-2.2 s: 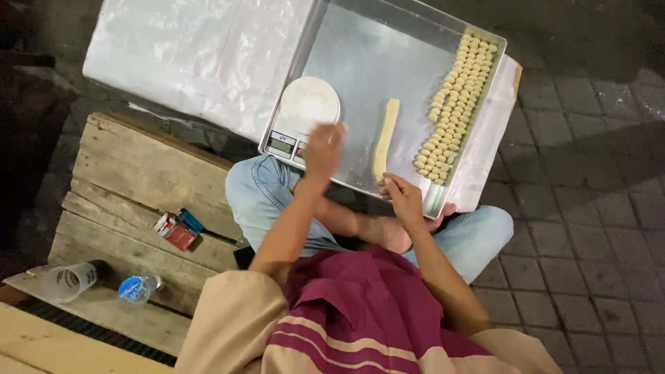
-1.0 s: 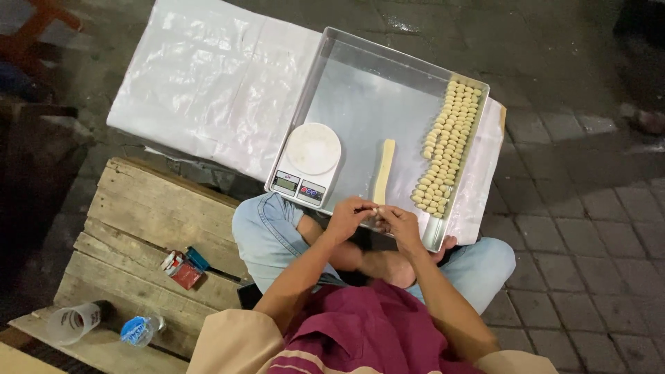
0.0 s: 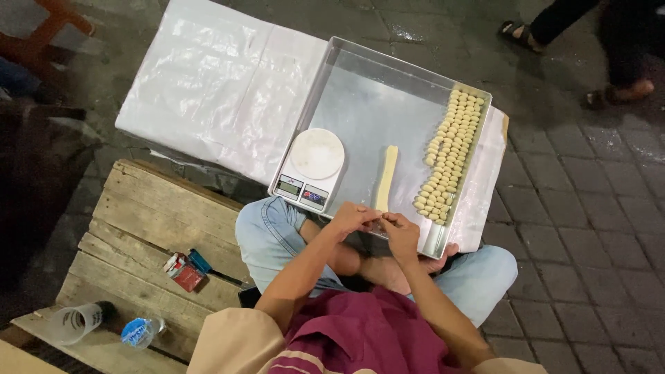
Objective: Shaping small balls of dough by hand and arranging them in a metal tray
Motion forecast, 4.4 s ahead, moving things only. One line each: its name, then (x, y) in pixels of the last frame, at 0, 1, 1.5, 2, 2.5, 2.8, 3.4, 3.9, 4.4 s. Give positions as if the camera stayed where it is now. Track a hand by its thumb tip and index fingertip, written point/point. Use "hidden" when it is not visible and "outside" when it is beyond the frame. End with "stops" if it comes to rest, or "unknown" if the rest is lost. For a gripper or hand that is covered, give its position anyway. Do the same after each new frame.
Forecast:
left hand: (380, 213)/(376, 217) (378, 210)/(381, 216) (386, 194)/(408, 207) (359, 189)/(394, 195) (368, 202)/(404, 214) (360, 208)/(393, 202) (368, 195)/(390, 181) (366, 187)/(393, 194) (362, 174)/(388, 182)
right hand: (379, 219)/(383, 214) (382, 216)/(382, 210) (405, 206)/(407, 156) (368, 238)/(386, 174) (381, 233)/(393, 169) (384, 218)/(401, 169) (402, 225)/(408, 166) (381, 198)/(398, 157) (389, 200)/(399, 185)

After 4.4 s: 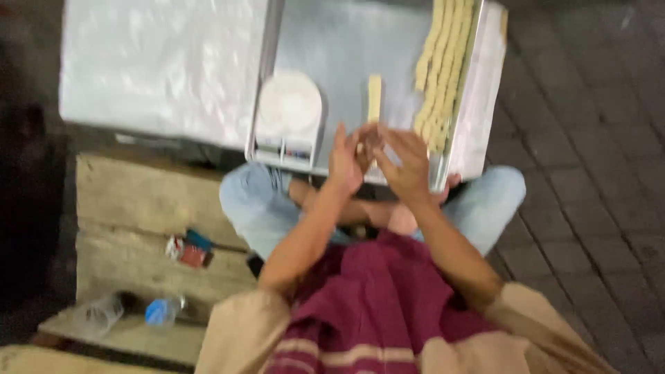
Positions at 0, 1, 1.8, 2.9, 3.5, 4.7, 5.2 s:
small piece of pale yellow dough: hidden hidden hidden (350, 158) (313, 120) (365, 166) (364, 168)
left hand: (340, 135)/(371, 137) (359, 184)/(359, 171) (366, 176)/(371, 156) (349, 164)/(347, 158) (313, 124)/(311, 123) (362, 168)/(362, 165) (362, 166)/(360, 166)
right hand: (372, 161)/(379, 143) (420, 106)/(420, 102) (375, 172)/(378, 164) (371, 168)/(374, 164) (371, 168)/(371, 164) stops

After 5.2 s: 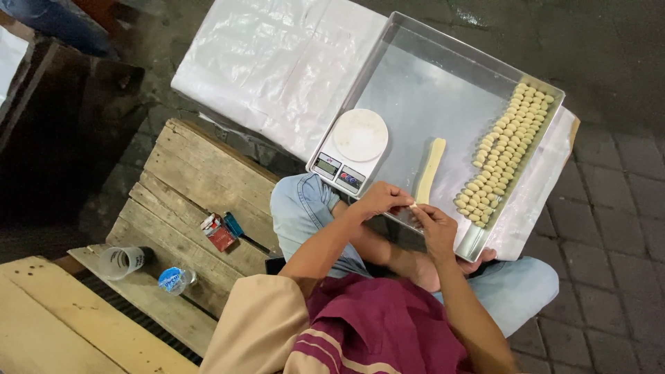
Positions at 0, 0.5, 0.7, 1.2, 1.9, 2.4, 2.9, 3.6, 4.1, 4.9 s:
left hand: (412, 202)/(409, 202) (413, 211)/(412, 205) (416, 205)/(408, 210) (404, 196)/(411, 185) (394, 195)/(428, 200) (406, 224)/(427, 228) (417, 203)/(437, 207) (380, 212)/(380, 212) (408, 198)/(420, 198) (373, 192)/(388, 204)
right hand: (414, 208)/(417, 206) (418, 210)/(419, 210) (420, 207)/(425, 202) (404, 212)/(412, 199) (399, 245)/(420, 185) (415, 252)/(420, 208) (436, 229)/(458, 174) (406, 241)/(428, 190) (438, 224)/(446, 176) (378, 218)/(384, 206)

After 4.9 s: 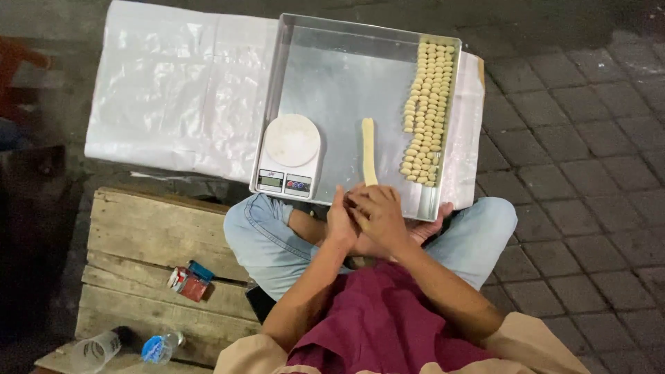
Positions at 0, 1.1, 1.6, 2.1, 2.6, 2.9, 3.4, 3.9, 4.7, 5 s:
small piece of pale yellow dough: hidden hidden hidden hidden hidden hidden (373, 199) (348, 192) (356, 197) (359, 198)
left hand: (338, 186)/(355, 191) (351, 200)/(353, 192) (352, 198)/(354, 191) (357, 201)/(359, 193) (359, 209)/(361, 197) (372, 207)/(371, 186) (367, 206)/(367, 195) (346, 195)/(344, 191) (316, 159)/(315, 159) (359, 201)/(357, 195)
right hand: (346, 209)/(348, 196) (409, 140)/(409, 135) (406, 134)/(407, 130) (367, 193)/(379, 185) (375, 193)/(379, 186) (375, 199)/(377, 192) (377, 204)/(381, 198) (368, 201)/(370, 198) (371, 198)/(371, 194) (365, 198)/(365, 193)

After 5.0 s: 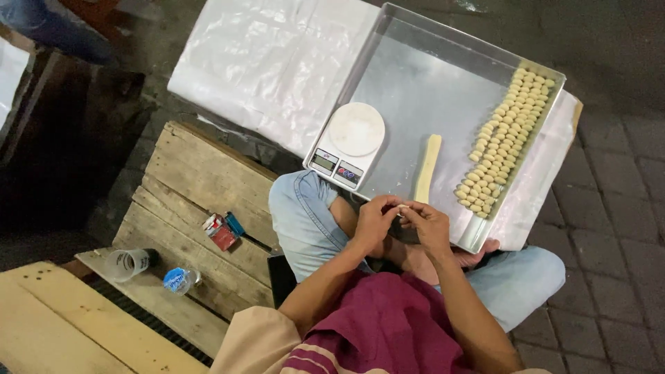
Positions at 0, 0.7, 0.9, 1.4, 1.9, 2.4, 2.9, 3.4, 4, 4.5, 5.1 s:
small piece of pale yellow dough: (401, 208) (400, 206) (402, 204) (355, 137) (388, 182) (399, 211) (397, 214) (397, 220) (369, 165) (350, 128) (399, 211)
left hand: (401, 211)/(401, 204) (399, 211)/(398, 205) (396, 204)/(396, 198) (355, 141)/(353, 139) (387, 183)/(384, 178) (395, 214)/(397, 202) (393, 218)/(391, 212) (392, 216)/(394, 216) (392, 200)/(389, 199) (352, 129)/(349, 127) (395, 210)/(394, 206)
right hand: (406, 209)/(407, 204) (404, 208)/(404, 207) (405, 203)/(406, 204) (407, 205)/(407, 200) (408, 203)/(409, 197) (405, 211)/(404, 211) (399, 222)/(402, 215) (398, 223)/(400, 212) (401, 207)/(398, 198) (418, 209)/(418, 201) (402, 213)/(404, 209)

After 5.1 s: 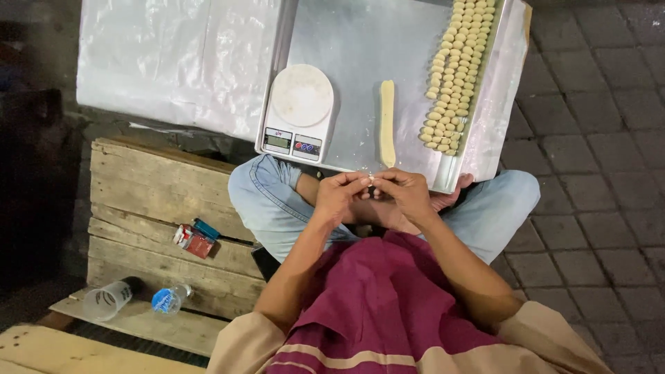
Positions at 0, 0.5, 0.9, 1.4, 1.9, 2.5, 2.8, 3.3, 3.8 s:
left hand: (367, 180)/(366, 175) (371, 188)/(376, 178) (358, 169)/(383, 173) (342, 156)/(392, 159) (358, 167)/(386, 162) (362, 161)/(396, 166) (369, 166)/(391, 171) (352, 157)/(376, 153) (348, 170)/(358, 165)
right hand: (375, 182)/(375, 177) (379, 175)/(377, 163) (371, 184)/(371, 133) (369, 223)/(373, 150) (381, 187)/(390, 132) (375, 174)/(395, 127) (383, 164)/(403, 124) (376, 177)/(377, 166) (424, 106)/(427, 100)

